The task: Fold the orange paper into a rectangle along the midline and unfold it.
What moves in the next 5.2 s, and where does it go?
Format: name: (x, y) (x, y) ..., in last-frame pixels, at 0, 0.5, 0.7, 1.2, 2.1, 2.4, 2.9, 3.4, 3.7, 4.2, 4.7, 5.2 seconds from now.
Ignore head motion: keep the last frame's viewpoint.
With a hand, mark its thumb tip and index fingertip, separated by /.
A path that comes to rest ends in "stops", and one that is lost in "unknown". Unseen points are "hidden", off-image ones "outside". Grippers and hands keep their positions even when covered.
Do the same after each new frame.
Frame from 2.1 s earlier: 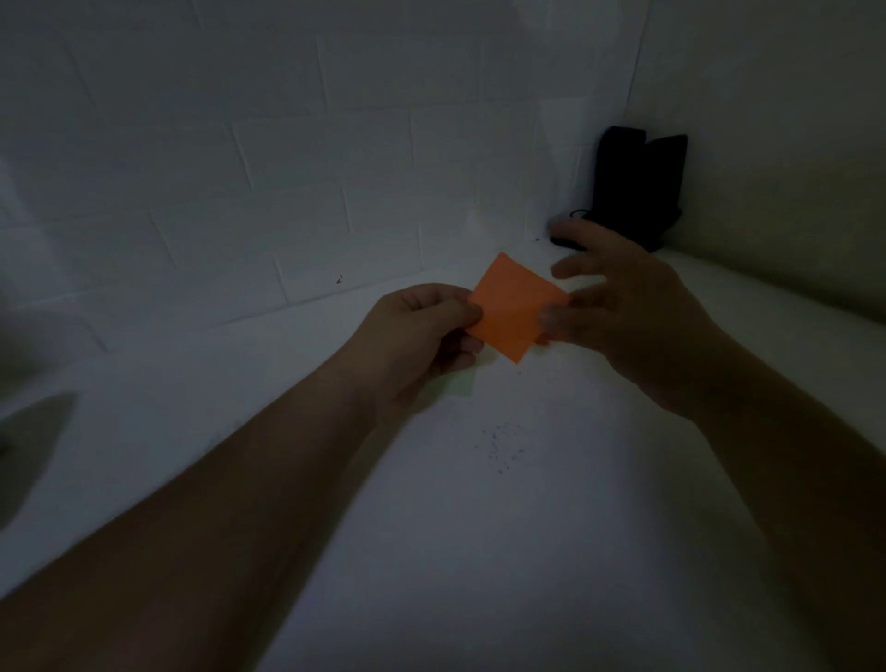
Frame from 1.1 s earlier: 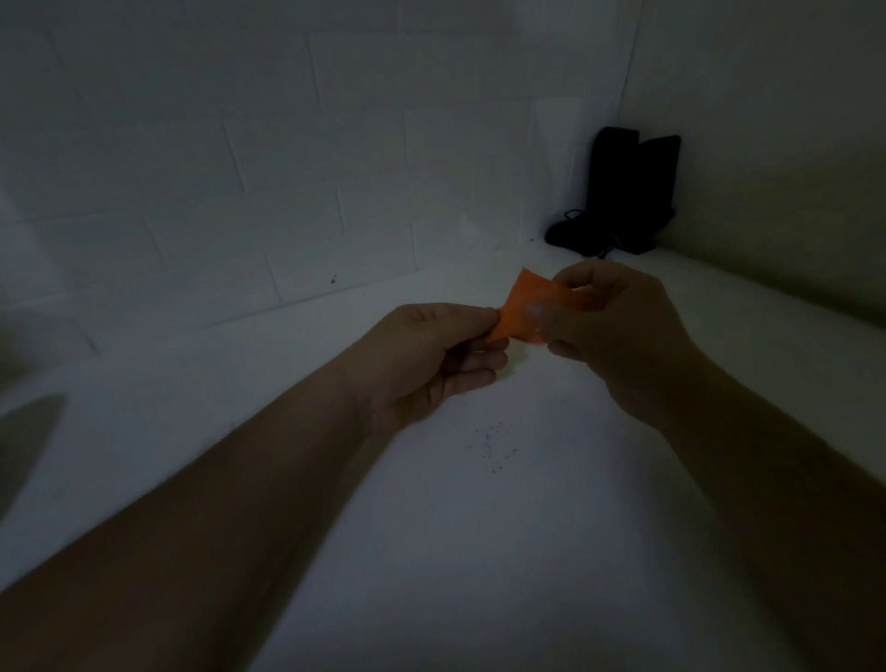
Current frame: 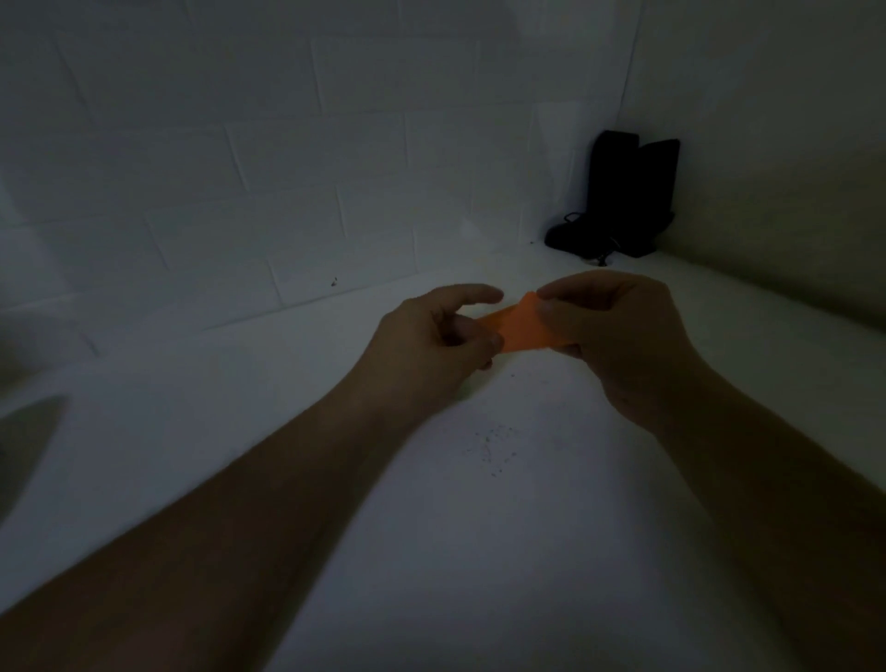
orange paper sheet: (526, 326) (525, 328) (531, 330) (533, 320) (535, 293) (532, 293) (526, 334) (517, 327) (506, 326) (505, 336) (510, 353) (508, 351)
left hand: (492, 336)/(503, 305) (492, 337)/(504, 319) (499, 338)/(514, 314) (501, 341)/(518, 306) (497, 328)/(507, 296) (492, 322)/(500, 293) (476, 321)/(502, 301) (469, 305)/(470, 280) (469, 300)/(460, 266) (476, 310)/(471, 284) (488, 323)/(487, 298) (500, 324)/(495, 304)
right hand: (541, 307)/(541, 293) (536, 302)/(531, 285) (540, 299)/(539, 282) (546, 289)/(549, 270) (505, 324)/(535, 267) (511, 318)/(542, 264) (522, 300)/(531, 276) (542, 305)/(537, 288) (534, 310)/(530, 295) (534, 323)/(530, 311) (524, 321)/(522, 319) (524, 337)/(524, 312)

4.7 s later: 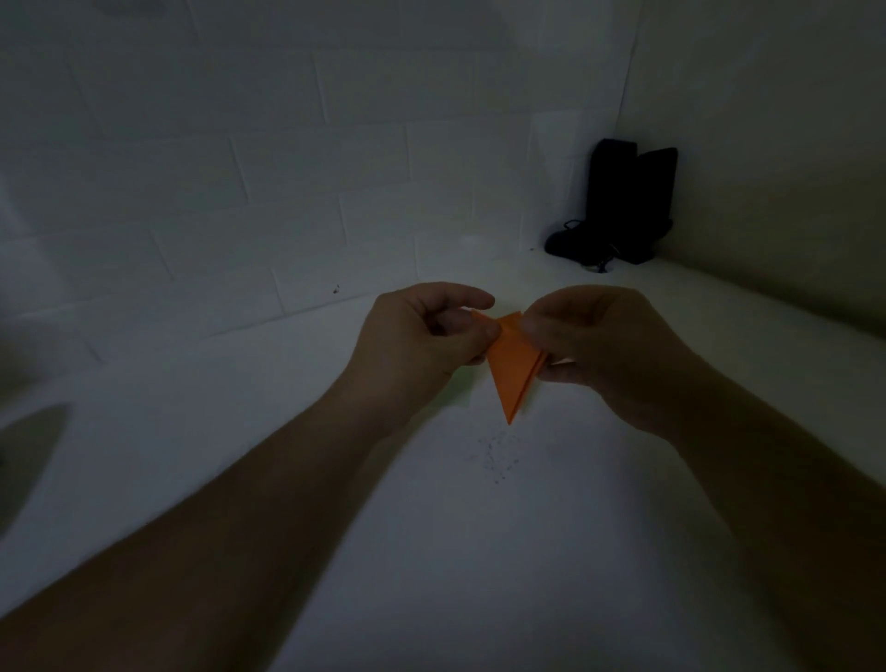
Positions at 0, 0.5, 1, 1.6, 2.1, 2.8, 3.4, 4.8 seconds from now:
orange paper sheet: (512, 360) (510, 358) (517, 367) (530, 377) (540, 366) (545, 358) (555, 344) (498, 284)
left hand: (490, 330)/(489, 306) (502, 331)/(497, 311) (505, 350)/(484, 299) (521, 363)/(502, 308) (517, 362)/(518, 358) (501, 400)/(528, 344) (517, 413)/(539, 325) (496, 311)/(495, 322)
right hand: (526, 329)/(524, 327) (526, 345)/(526, 319) (520, 325)/(519, 318) (524, 317)/(520, 325) (539, 304)/(538, 307) (543, 300)/(540, 299) (565, 300)/(561, 290) (519, 302)/(530, 320)

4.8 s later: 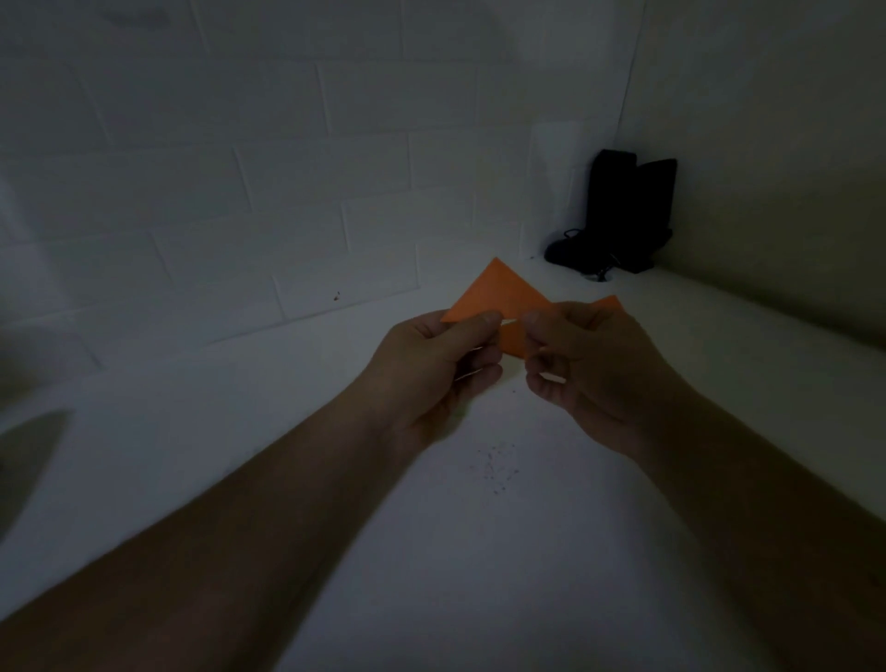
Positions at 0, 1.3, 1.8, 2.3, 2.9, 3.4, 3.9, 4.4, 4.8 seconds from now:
orange paper sheet: (498, 294) (496, 296) (486, 291) (483, 296) (473, 289) (479, 288) (485, 285) stops
left hand: (496, 321)/(496, 331) (493, 324)/(497, 340) (485, 317)/(488, 335) (480, 322)/(477, 338) (500, 328)/(503, 341) (488, 321)/(483, 332) (476, 313)/(473, 319) (459, 306)/(456, 313) (447, 299)/(449, 304)

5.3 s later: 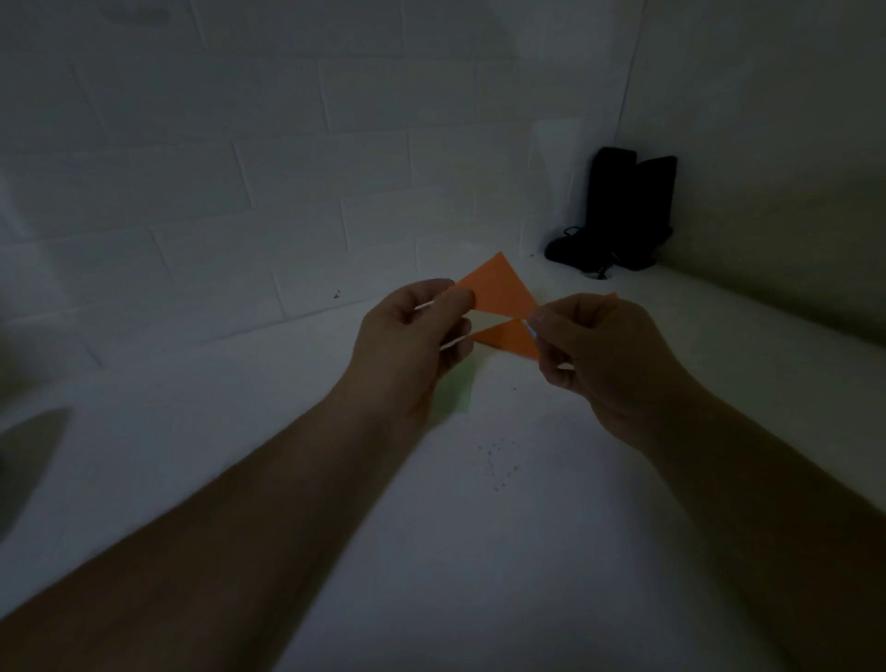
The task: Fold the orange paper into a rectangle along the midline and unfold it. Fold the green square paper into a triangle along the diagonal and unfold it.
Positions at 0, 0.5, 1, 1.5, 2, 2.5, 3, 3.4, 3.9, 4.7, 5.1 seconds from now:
orange paper sheet: (497, 287) (509, 295) (499, 302) (544, 346) (532, 355) stops
light green paper sheet: (453, 388) (453, 388) (453, 388) (453, 388) (439, 382) (465, 371) (502, 375) (503, 355) (519, 343) (523, 379) (527, 382)
left hand: (461, 291)/(461, 293) (465, 311)/(457, 288) (453, 314)/(446, 295) (405, 334)/(400, 334) (450, 386)/(420, 351) (461, 382)/(457, 322) (492, 360)/(509, 340) (480, 336)/(488, 330) (473, 335)/(486, 323) (477, 342)/(488, 327) (486, 342)/(492, 354)
right hand: (532, 313)/(534, 329) (545, 323)/(551, 336) (539, 321)/(540, 301) (563, 357)/(566, 347) (569, 358)/(569, 344) (543, 330)/(547, 328) (527, 341)/(528, 318) (520, 342)/(511, 326) (538, 321)/(524, 305) (517, 333)/(512, 330) (521, 333)/(517, 340)

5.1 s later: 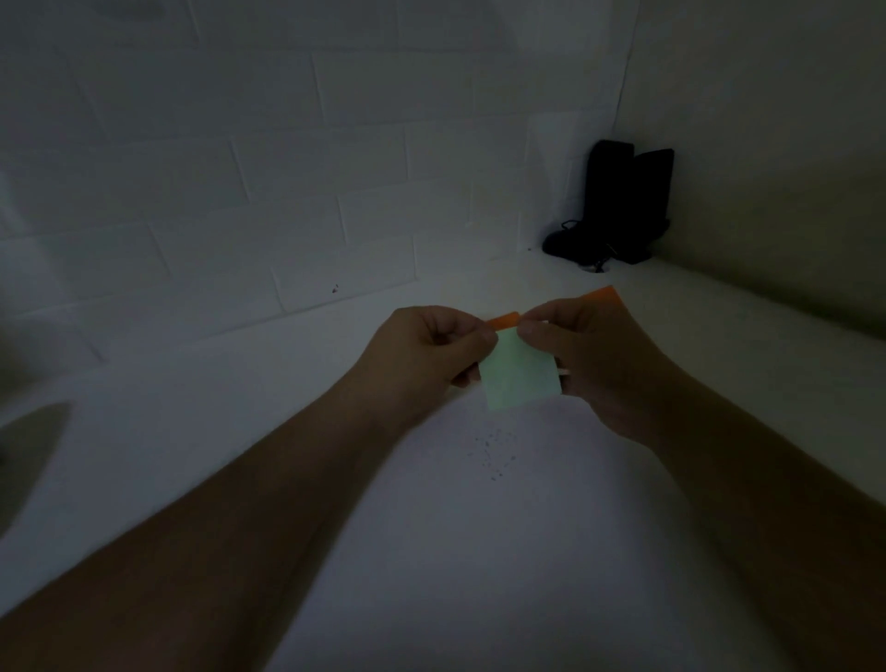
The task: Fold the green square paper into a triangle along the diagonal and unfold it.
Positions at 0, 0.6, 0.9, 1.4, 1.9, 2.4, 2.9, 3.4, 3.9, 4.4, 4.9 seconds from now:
light green paper sheet: (519, 369) (518, 371) (514, 391) (522, 389) (510, 384) (509, 378) (501, 369) (507, 370) (516, 351) (502, 340) (512, 314)
left hand: (483, 334)/(489, 346) (479, 339)/(481, 355) (492, 350)/(487, 367) (498, 344)/(494, 367) (485, 341)/(481, 359) (473, 334)/(467, 357) (465, 330)/(469, 349) (467, 332)/(470, 353) (489, 373)/(493, 357) (470, 355)/(481, 370) (481, 334)/(487, 339)
right hand: (518, 326)/(514, 333) (519, 335)/(520, 332) (505, 351)/(504, 355) (508, 348)/(514, 362) (506, 348)/(510, 357) (516, 343)/(519, 352) (518, 335)/(519, 350) (520, 322)/(545, 350) (536, 306)/(543, 322) (502, 367)/(501, 273) (561, 294)/(546, 290)

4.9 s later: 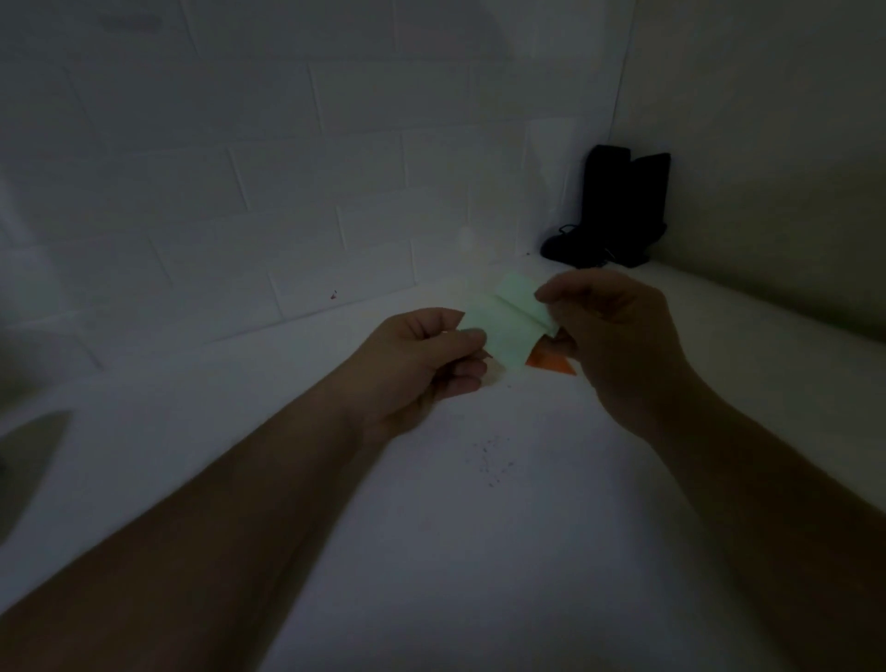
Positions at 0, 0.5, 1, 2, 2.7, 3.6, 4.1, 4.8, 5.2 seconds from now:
light green paper sheet: (508, 320) (504, 333) (490, 282) (522, 296) (500, 291) (504, 300) (510, 298) (493, 284) (506, 293)
left hand: (478, 340)/(483, 345) (466, 377)/(505, 334) (474, 333)/(476, 298) (491, 334)/(491, 294) (466, 311)/(463, 298) (471, 318)/(470, 308) (476, 320)/(474, 305) (465, 310)/(462, 297) (476, 319)/(476, 303)
right hand: (557, 300)/(541, 296) (556, 306)/(538, 307) (508, 364)/(497, 306) (522, 312)/(528, 309) (532, 306)/(530, 274) (523, 311)/(532, 273) (488, 346)/(500, 289) (475, 368)/(476, 307) (494, 344)/(509, 282)

